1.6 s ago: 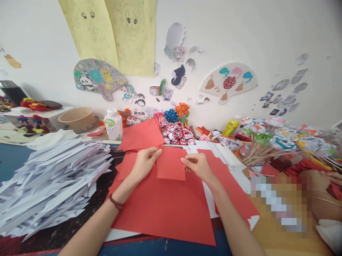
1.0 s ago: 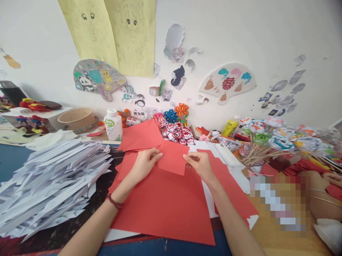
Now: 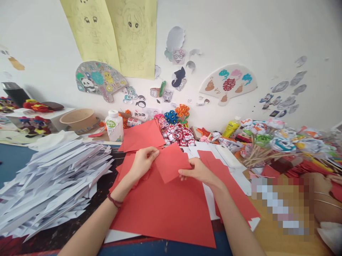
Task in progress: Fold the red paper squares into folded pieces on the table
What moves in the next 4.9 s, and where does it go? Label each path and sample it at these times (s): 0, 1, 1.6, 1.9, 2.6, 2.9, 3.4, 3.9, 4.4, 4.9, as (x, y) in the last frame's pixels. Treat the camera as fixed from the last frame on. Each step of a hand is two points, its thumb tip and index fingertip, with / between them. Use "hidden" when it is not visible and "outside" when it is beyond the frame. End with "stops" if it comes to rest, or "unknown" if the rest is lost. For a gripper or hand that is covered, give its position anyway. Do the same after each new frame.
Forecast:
red paper square: (172, 163) (183, 176) (171, 192) (171, 193) (165, 173) (166, 174) (165, 173) (167, 162) (174, 166) (173, 168)
left hand: (159, 153)/(158, 158) (159, 164)/(157, 169) (170, 167)/(169, 174) (170, 168)/(167, 175) (161, 154)/(160, 160) (165, 156)/(162, 162) (165, 156)/(164, 161) (158, 155)/(159, 146) (177, 172)/(176, 155) (163, 157)/(165, 149)
right hand: (180, 167)/(181, 171) (184, 160)/(183, 164) (175, 170)/(174, 174) (179, 173)/(177, 177) (179, 164)/(173, 167) (182, 169)/(171, 168) (180, 167)/(175, 168) (180, 160)/(180, 165) (177, 161)/(182, 166) (182, 159)/(186, 165)

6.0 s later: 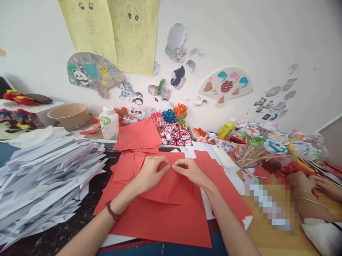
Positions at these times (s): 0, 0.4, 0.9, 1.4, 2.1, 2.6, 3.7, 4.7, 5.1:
red paper square: (167, 185) (166, 185) (163, 189) (168, 189) (161, 180) (159, 181) (159, 179) (156, 167) (155, 163)
left hand: (169, 165)/(170, 169) (169, 165)/(170, 168) (169, 168)/(169, 171) (170, 166)/(171, 170) (163, 163)/(160, 169) (163, 163)/(159, 170) (162, 162)/(159, 168) (157, 151)/(156, 148) (156, 149)/(156, 151)
right hand: (174, 166)/(173, 171) (174, 167)/(172, 172) (173, 168)/(172, 174) (174, 167)/(171, 172) (178, 163)/(176, 168) (177, 163)/(178, 170) (179, 162)/(178, 167) (189, 154)/(191, 161) (188, 154)/(191, 161)

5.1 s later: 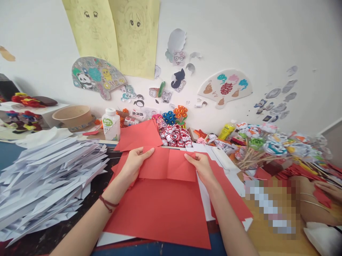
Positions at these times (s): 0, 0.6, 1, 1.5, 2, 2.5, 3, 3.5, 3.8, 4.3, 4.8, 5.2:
red paper square: (155, 164) (155, 163) (156, 163) (156, 163) (157, 163) (155, 158) (156, 159) (160, 161) (162, 162) (162, 164) (166, 161) (171, 163)
red paper square: hidden hidden hidden hidden hidden (183, 162) (183, 160) (188, 155) (180, 162) (175, 174) (170, 180) (170, 180)
left hand: (156, 150)/(156, 152) (156, 151)/(155, 155) (157, 152)/(155, 155) (157, 152)/(155, 156) (158, 152)/(157, 154) (154, 148)/(154, 151) (157, 159)/(155, 150) unknown
right hand: (188, 155)/(191, 162) (186, 157)/(186, 161) (187, 157)/(186, 159) (187, 157)/(186, 159) (187, 157)/(186, 159) (190, 155)/(190, 159) (188, 161)/(188, 151) (191, 159)/(193, 149) (182, 160)/(179, 153) (177, 162)/(171, 155) (178, 158)/(176, 162) (171, 163)/(171, 172)

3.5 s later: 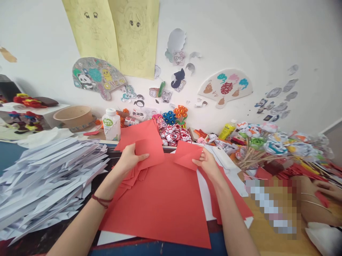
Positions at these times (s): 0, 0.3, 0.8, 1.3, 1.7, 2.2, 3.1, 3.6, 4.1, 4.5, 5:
red paper square: (159, 161) (161, 162) (162, 163) (166, 161) (170, 163) (175, 159) (168, 168) (168, 169) (167, 177) stops
red paper square: (188, 155) (180, 162) (175, 173) (170, 179) (170, 179) (170, 179) hidden hidden hidden hidden hidden
right hand: (191, 159)/(193, 148) (182, 160)/(179, 153) (177, 162)/(171, 154) (178, 158)/(176, 162) (171, 163)/(171, 171) (175, 159)/(173, 166) (175, 160)/(177, 171) (175, 161)/(178, 173) (173, 164)/(178, 175) (172, 168)/(177, 178) (174, 165)/(179, 176)

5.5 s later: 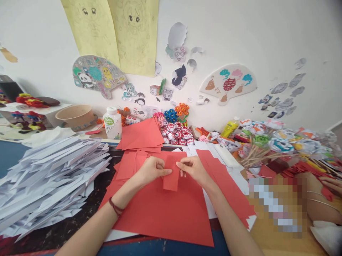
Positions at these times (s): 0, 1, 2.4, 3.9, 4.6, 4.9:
red paper square: (172, 175) (173, 173) (173, 173) (176, 168) (182, 160) (177, 162)
left hand: (174, 171)/(158, 171) (174, 176)/(169, 178) (168, 159)/(162, 168) (173, 163)/(166, 172) (175, 166)/(171, 176) (168, 159)/(166, 167)
right hand: (177, 163)/(180, 173) (177, 162)/(180, 171) (176, 165)/(182, 173) (180, 160)/(185, 169) (186, 154)/(187, 162) (185, 156)/(185, 163)

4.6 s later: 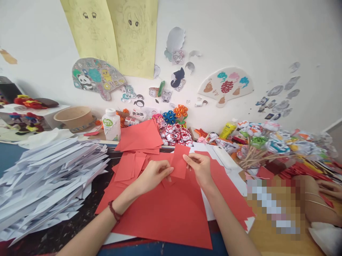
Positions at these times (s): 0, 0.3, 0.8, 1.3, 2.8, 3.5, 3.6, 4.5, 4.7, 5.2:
red paper square: (180, 161) (176, 163) (171, 175) (172, 160) (167, 159) (174, 162) (174, 162) (171, 159) (173, 159) (175, 163)
left hand: (173, 167)/(169, 177) (166, 160)/(164, 168) (168, 166)/(169, 172) (163, 166)/(162, 171) (160, 151)/(161, 156) (173, 171)/(173, 154) (173, 171)/(172, 155) (171, 167)/(169, 153) (172, 167)/(172, 153) (174, 171)/(177, 159)
right hand: (184, 156)/(185, 163) (183, 157)/(184, 165) (174, 165)/(173, 170) (181, 159)/(179, 163) (176, 166)/(173, 156) (176, 163)/(173, 153) (175, 164)/(172, 152) (176, 163)/(174, 166) (176, 162)/(176, 167) (176, 163)/(177, 168)

